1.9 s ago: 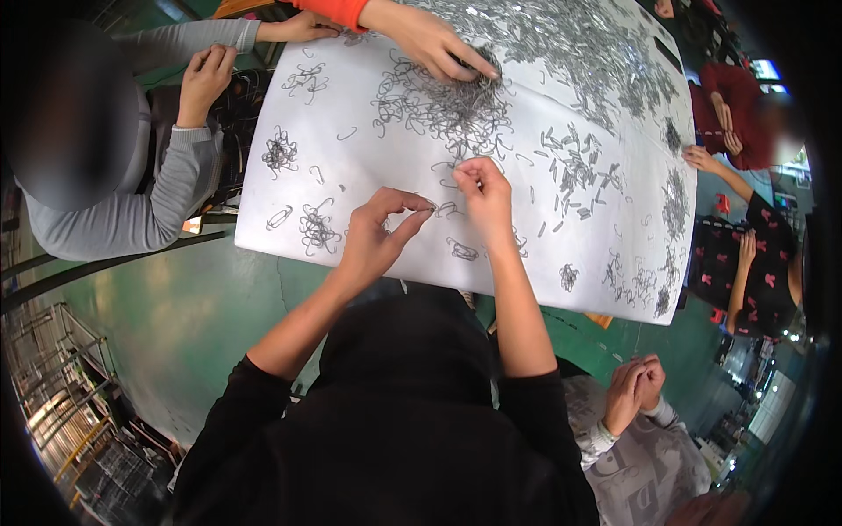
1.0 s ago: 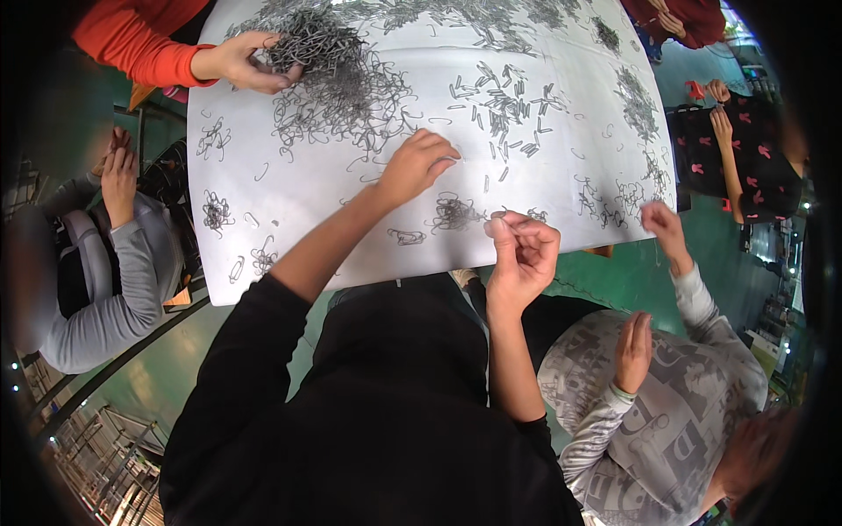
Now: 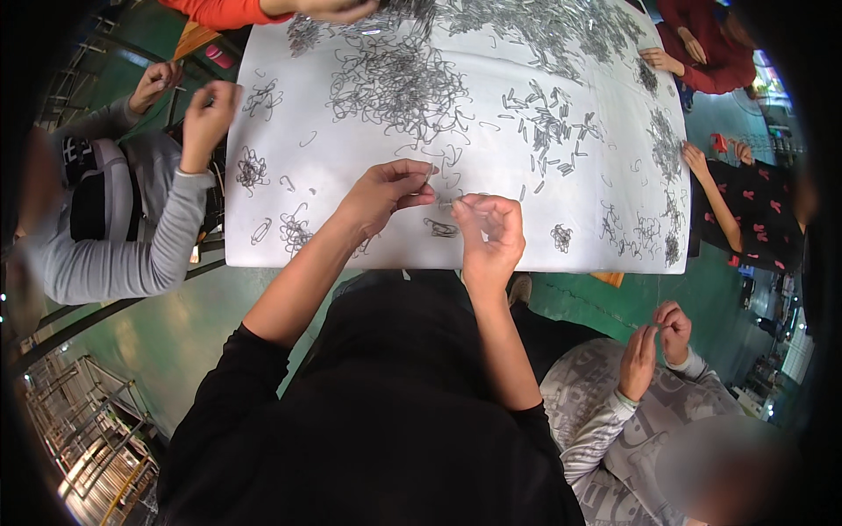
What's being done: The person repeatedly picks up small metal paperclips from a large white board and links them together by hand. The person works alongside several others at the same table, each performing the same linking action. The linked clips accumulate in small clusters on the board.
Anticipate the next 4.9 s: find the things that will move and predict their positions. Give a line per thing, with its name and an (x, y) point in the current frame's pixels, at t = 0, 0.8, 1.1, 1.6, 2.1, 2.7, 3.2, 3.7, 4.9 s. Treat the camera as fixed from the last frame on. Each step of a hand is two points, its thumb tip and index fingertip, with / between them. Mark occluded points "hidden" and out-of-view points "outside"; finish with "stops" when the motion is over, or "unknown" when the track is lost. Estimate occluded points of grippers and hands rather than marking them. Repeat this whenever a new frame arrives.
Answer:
chain of linked metal clips: (447, 204) (411, 194) (392, 172) (368, 163) (357, 169) (354, 184) (379, 189) (419, 191) (554, 213)
narrow metal clip: (435, 170) (411, 180) hidden hidden hidden hidden hidden hidden hidden
curved wire clip: hidden hidden hidden hidden hidden hidden (447, 118) (466, 144) hidden
left hand: (421, 176)/(430, 172) (402, 186)/(403, 179) (387, 175)/(384, 165) (359, 169)/(356, 159) (353, 174)/(349, 163) (349, 188)/(346, 178) (374, 196)/(370, 188) (408, 194)/(406, 187) (500, 118)/(501, 112)
right hand: (459, 204)/(475, 205) (412, 196)/(425, 193) (439, 159)/(445, 152) (365, 160)/(367, 128) (448, 123)/(443, 111) (446, 115)/(449, 108) (453, 124)/(453, 121) (465, 143)/(475, 136) (561, 225)/(585, 234)

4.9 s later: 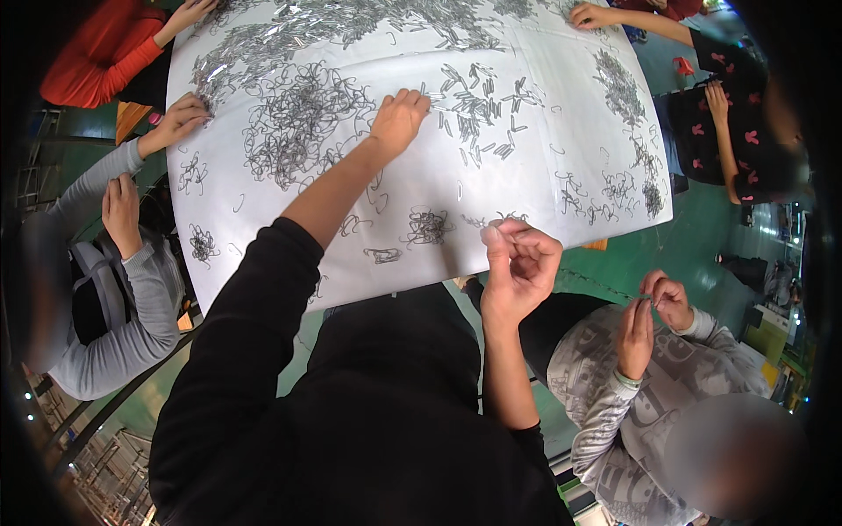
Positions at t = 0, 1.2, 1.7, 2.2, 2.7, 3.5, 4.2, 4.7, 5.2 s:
chain of linked metal clips: (476, 222) (314, 224) (243, 235) (231, 247) (220, 272) (229, 293) (326, 258) (423, 256) (518, 323)
narrow metal clip: (426, 95) (298, 218) hidden hidden hidden hidden hidden hidden hidden
curved wire clip: hidden hidden hidden hidden hidden (343, 165) (343, 247) (437, 236) hidden
left hand: (424, 115)/(423, 108) (290, 229)/(288, 217) (243, 242)/(238, 234) (226, 255)/(218, 247) (214, 278)/(206, 269) (227, 301)/(221, 295) (319, 271)/(316, 258) (411, 263)/(417, 241) (456, 191)/(465, 182)
right hand: (488, 233)/(518, 237) (334, 218)/(338, 207) (374, 140)/(366, 135) (380, 155)/(363, 146) (340, 154)/(333, 152) (348, 155)/(342, 151) (349, 247)/(351, 235) (426, 255)/(435, 249) (516, 335)/(532, 334)

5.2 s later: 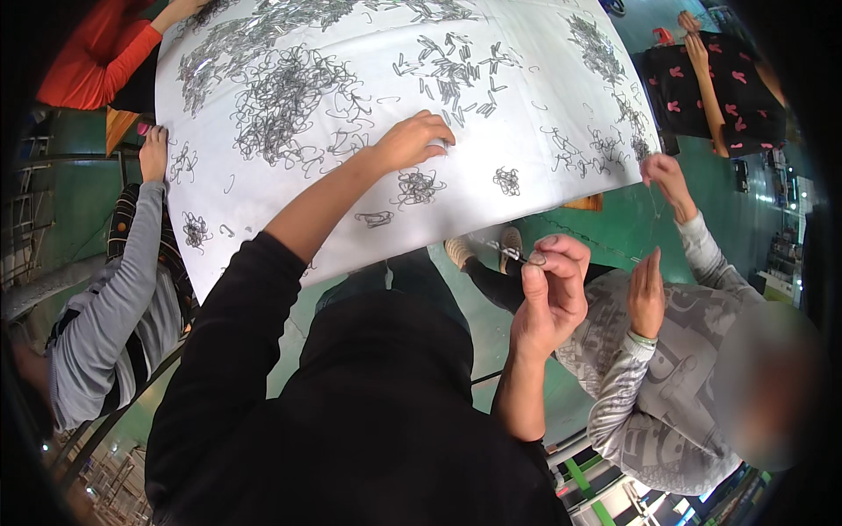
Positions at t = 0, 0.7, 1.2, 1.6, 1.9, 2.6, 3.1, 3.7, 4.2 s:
chain of linked metal clips: (516, 254) (420, 303) (383, 317) (378, 306) (373, 298) hidden hidden hidden hidden
narrow metal clip: (445, 143) (441, 218) (385, 307) (374, 297) hidden hidden hidden hidden hidden
curved wire clip: hidden hidden hidden hidden hidden (326, 123) (420, 167) hidden hidden
left hand: (442, 153)/(450, 143) (434, 228)/(438, 219) (377, 312)/(379, 300) (357, 309)/(360, 301) (365, 307)/(365, 299) (362, 314)/(356, 304) (359, 319)/(355, 310) (366, 299)/(362, 288) (367, 289)/(363, 278)
right hand: (516, 266)/(532, 263) (429, 312)/(438, 310) (382, 319)/(388, 319) (372, 306)/(377, 304) (388, 259)/(392, 250) (328, 129)/(336, 123) (426, 170)/(426, 162) (294, 133)/(292, 111) (334, 97)/(320, 88)

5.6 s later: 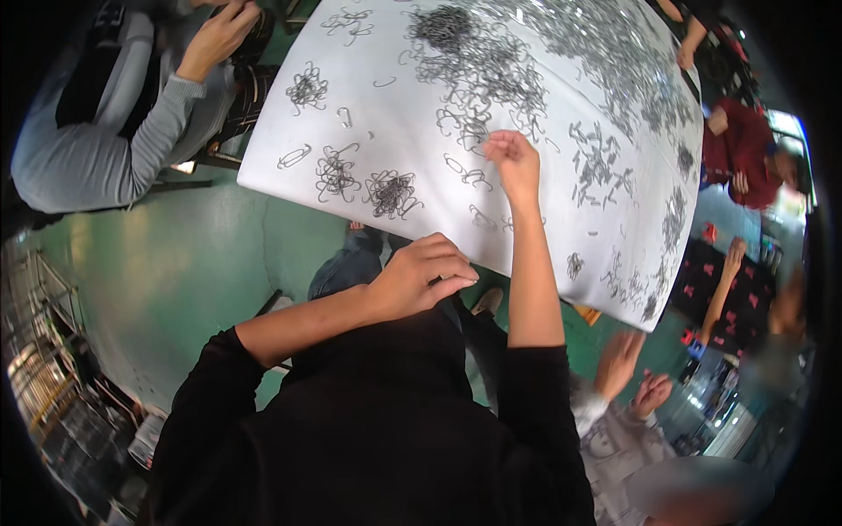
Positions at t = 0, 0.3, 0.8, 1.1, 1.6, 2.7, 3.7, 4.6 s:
chain of linked metal clips: hidden (472, 279) (507, 302) (508, 308) (513, 298) (488, 298) hidden hidden
curved wire clip: (487, 147) (509, 261) (519, 299) hidden hidden hidden hidden hidden
curved wire clip: hidden hidden hidden hidden hidden hidden (442, 127) (306, 151)
left hand: (465, 282)/(470, 274) (467, 285)/(475, 278) (492, 301)/(512, 293) (534, 204)/(545, 193) (558, 156)/(561, 152) (475, 296)/(483, 289) (432, 289)/(434, 281) (419, 298)/(421, 290)
right hand: (482, 136)/(486, 132) (507, 268)/(507, 261) (510, 305)/(514, 306) (504, 322)/(512, 323) (504, 318)/(513, 319) (494, 294)/(502, 288) (447, 128)/(448, 127) (315, 152)/(321, 155)

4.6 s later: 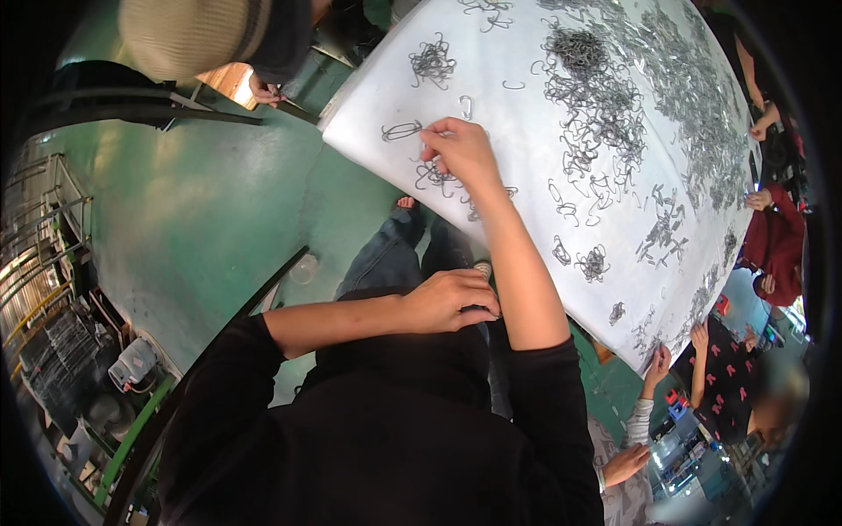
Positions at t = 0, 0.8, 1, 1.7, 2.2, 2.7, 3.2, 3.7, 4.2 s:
left hand: (489, 319)/(494, 312) (502, 323)/(508, 316) (508, 325)/(514, 318) (513, 322)/(520, 316) (512, 327)/(514, 319) (509, 328)/(511, 320) (510, 325)/(514, 317) (510, 328)/(517, 323) (512, 331)/(519, 326)
right hand: (420, 135)/(423, 139) (571, 141)/(573, 134) (566, 127)/(563, 118) (562, 109)/(559, 105) (552, 125)/(547, 127) (520, 129)/(521, 125) (552, 114)/(553, 112) (577, 206)/(580, 207) (557, 245)/(565, 238)

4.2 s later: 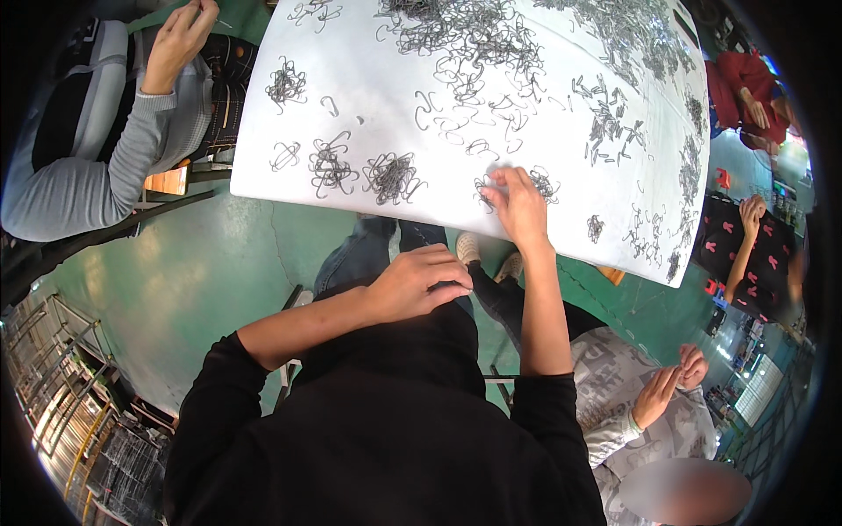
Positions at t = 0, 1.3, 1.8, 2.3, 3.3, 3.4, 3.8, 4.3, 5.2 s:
left hand: (463, 293)/(466, 285) (471, 290)/(468, 282) (458, 290)/(454, 282) (451, 279)/(452, 270) (469, 278)/(470, 267) (469, 278)/(470, 268) (465, 277)/(468, 268) (469, 276)/(471, 266) (475, 279)/(480, 269)
right hand: (491, 187)/(497, 176) (459, 130)/(463, 126) (331, 154)/(329, 151) (454, 103)/(455, 88) (462, 71)/(458, 71) (458, 64)/(454, 62) (467, 71)/(467, 68) (537, 153)/(535, 148) (506, 98)/(505, 94)

